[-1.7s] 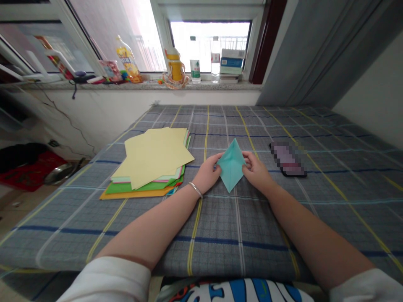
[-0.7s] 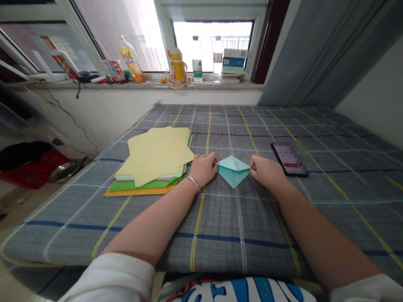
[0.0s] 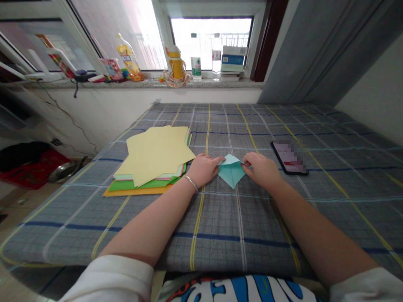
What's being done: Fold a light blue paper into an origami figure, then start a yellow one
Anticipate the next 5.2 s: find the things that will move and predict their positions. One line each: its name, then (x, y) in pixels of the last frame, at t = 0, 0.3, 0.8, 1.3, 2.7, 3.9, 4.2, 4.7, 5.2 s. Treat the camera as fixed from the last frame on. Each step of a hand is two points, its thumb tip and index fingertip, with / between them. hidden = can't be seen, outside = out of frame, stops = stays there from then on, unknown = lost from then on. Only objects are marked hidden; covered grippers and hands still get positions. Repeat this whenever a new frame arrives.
left hand: (217, 166)/(223, 159) (215, 170)/(223, 162) (221, 170)/(223, 164) (235, 180)/(232, 164) (233, 176)/(232, 164) (230, 169)/(230, 157) (226, 173)/(226, 160) (222, 177)/(219, 165) (221, 174)/(217, 165)
right hand: (245, 165)/(246, 166) (248, 172)/(246, 174) (246, 173)/(244, 177) (247, 172)/(240, 171) (235, 172)/(233, 164) (236, 168)/(231, 158) (239, 171)/(234, 161) (242, 179)/(242, 167) (247, 172)/(248, 171)

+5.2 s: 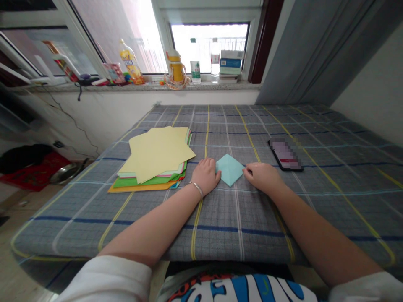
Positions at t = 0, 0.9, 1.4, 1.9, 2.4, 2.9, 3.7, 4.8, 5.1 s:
light blue origami paper: (229, 169) (230, 173) (229, 170) (230, 170) (229, 169) (229, 169) (231, 174) (233, 177) (234, 177)
left hand: (219, 171)/(216, 163) (227, 177)/(227, 164) (224, 176)/(218, 162) (224, 177)/(220, 159) (228, 187)/(229, 170) (225, 181)/(226, 177) (226, 175)/(225, 170) (229, 176)/(224, 178) (228, 173)/(222, 178)
right hand: (244, 169)/(246, 168) (228, 159)/(226, 154) (235, 174)/(235, 161) (247, 170)/(245, 169) (233, 185)/(229, 180) (236, 183)/(231, 179) (240, 172)/(240, 174) (247, 178)/(250, 180) (253, 177)/(255, 180)

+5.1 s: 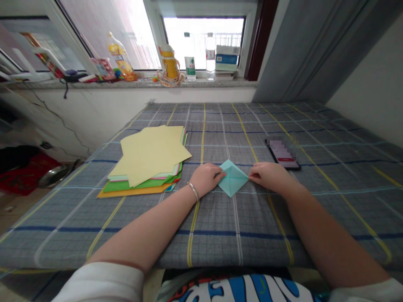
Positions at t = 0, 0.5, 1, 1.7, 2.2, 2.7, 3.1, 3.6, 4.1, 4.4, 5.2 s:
left hand: (225, 174)/(220, 178) (226, 174)/(219, 179) (217, 170)/(211, 173) (211, 173)/(208, 174) (205, 170)/(205, 173) (231, 184)/(232, 168) (232, 183)/(229, 166) (233, 185)/(234, 167) (234, 186)/(237, 170) (234, 187)/(241, 172) (234, 187)/(240, 173)
right hand: (251, 177)/(253, 180) (240, 173)/(238, 172) (233, 166)/(239, 172) (234, 166)/(238, 169) (234, 166)/(238, 170) (235, 166)/(238, 167) (234, 166)/(237, 166) (235, 165)/(237, 165) (244, 175)/(251, 179) (243, 176)/(252, 179) (252, 174)/(252, 174)

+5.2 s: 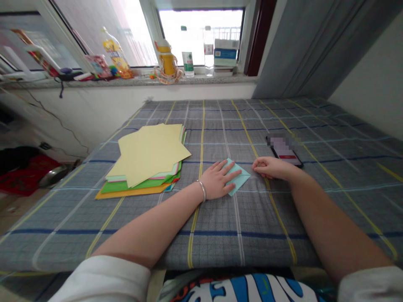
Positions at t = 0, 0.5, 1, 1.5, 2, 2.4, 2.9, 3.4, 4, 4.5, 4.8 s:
light blue origami paper: (236, 177) (232, 177) (231, 176) (228, 176) (227, 176) (230, 177) (231, 176) (230, 176) (231, 176) (235, 174) (234, 175)
left hand: (235, 186)/(241, 171) (230, 185)/(234, 168) (223, 184)/(228, 178) (209, 179)/(215, 178) (208, 173)/(212, 171) (224, 182)/(229, 178) (220, 180)/(227, 177) (210, 177)/(210, 179) (208, 176)/(207, 179) (228, 178)/(232, 168) (225, 183)/(230, 174)
right hand: (253, 172)/(253, 172) (238, 175)/(235, 177) (237, 176)/(236, 177) (237, 177)/(233, 177) (238, 177)/(233, 178) (239, 176)/(236, 178) (242, 174)/(243, 178) (250, 174)/(253, 179) (255, 173)/(254, 179) stops

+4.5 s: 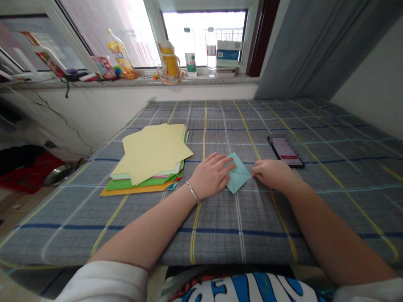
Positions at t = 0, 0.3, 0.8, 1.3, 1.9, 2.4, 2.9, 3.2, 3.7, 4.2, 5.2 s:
light blue origami paper: (237, 173) (235, 175) (233, 174) (237, 159) (237, 163) (238, 163) (236, 160) (235, 160) (231, 164) (232, 176) (231, 179)
left hand: (230, 177)/(234, 168) (227, 182)/(231, 173) (225, 177)/(222, 177) (228, 173)/(226, 174) (229, 175)/(227, 173) (220, 168)/(223, 170) (223, 167)/(223, 163) (220, 162)/(223, 160) (213, 160)/(217, 155) (217, 169)/(221, 167) (219, 181)/(227, 178)
right hand: (256, 173)/(255, 179) (258, 172)/(257, 178) (242, 169)/(243, 170) (247, 159)/(251, 162) (238, 173)/(238, 175) (239, 172)/(240, 156) (249, 161)/(245, 160) (248, 161)/(245, 159) (248, 159)/(249, 158) (245, 170)/(244, 170) (240, 178)/(233, 177)

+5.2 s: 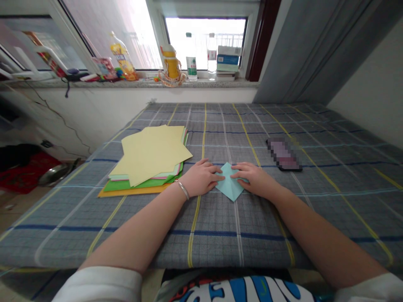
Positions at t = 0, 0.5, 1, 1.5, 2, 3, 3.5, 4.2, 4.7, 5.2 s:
light blue origami paper: (230, 181) (229, 182) (230, 174) (231, 174) (228, 172) (226, 173) (226, 173) (230, 173) (235, 174) (236, 175)
left hand: (218, 184)/(225, 180) (223, 197)/(222, 185) (223, 181)/(217, 183) (222, 175)/(217, 177) (220, 171)/(217, 174) (207, 179)/(206, 180) (212, 177)/(207, 180) (228, 183)/(231, 168) (233, 177)/(234, 165) (233, 176)/(234, 164)
right hand: (239, 180)/(231, 179) (241, 182)/(237, 183) (242, 180)/(239, 182) (247, 182)/(253, 183) (232, 171)/(240, 176) (232, 168)/(237, 172) (232, 168)/(237, 172) (233, 168)/(238, 172) (236, 169)/(241, 174) (245, 177)/(252, 182)

